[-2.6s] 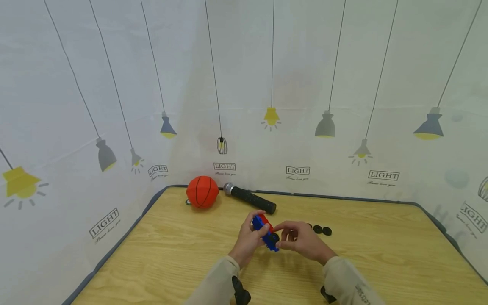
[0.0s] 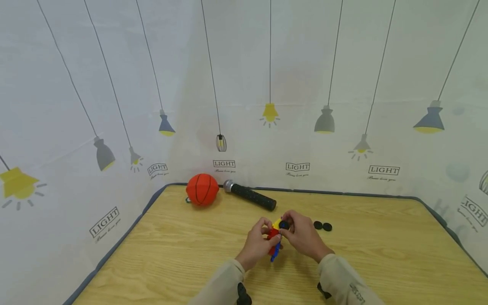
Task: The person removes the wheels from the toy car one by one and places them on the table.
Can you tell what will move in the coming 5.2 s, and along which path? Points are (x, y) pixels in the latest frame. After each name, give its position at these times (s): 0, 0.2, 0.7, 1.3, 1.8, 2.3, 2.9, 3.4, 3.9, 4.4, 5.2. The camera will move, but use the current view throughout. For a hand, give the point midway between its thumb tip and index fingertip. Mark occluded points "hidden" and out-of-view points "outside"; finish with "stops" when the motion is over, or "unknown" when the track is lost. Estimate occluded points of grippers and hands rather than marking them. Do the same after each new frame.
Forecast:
black toy wheel: (284, 225) (284, 227) (287, 228) (295, 226) (297, 228) (304, 229) (314, 233) (329, 232) (336, 232) (339, 230) (338, 228)
right hand: (279, 222) (280, 224) (280, 226) (287, 224) (294, 224) (300, 223) (311, 227) (326, 227) (333, 226) (337, 225) (336, 224)

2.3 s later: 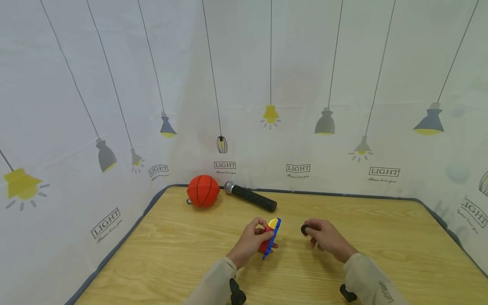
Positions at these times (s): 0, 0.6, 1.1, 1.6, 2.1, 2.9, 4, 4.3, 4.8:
red, yellow and blue toy car: (270, 237) (269, 237) (269, 238) (269, 240) (271, 243) (273, 243) (276, 246) stops
black toy wheel: (305, 230) (315, 234) (329, 233) (336, 233) stops
left hand: (269, 225) (269, 225) (270, 226) (270, 228) (272, 231) (274, 233) (277, 239) stops
right hand: (301, 225) (312, 228) (326, 228) (333, 227) (338, 226) (337, 225) (304, 223) (289, 227) (280, 237)

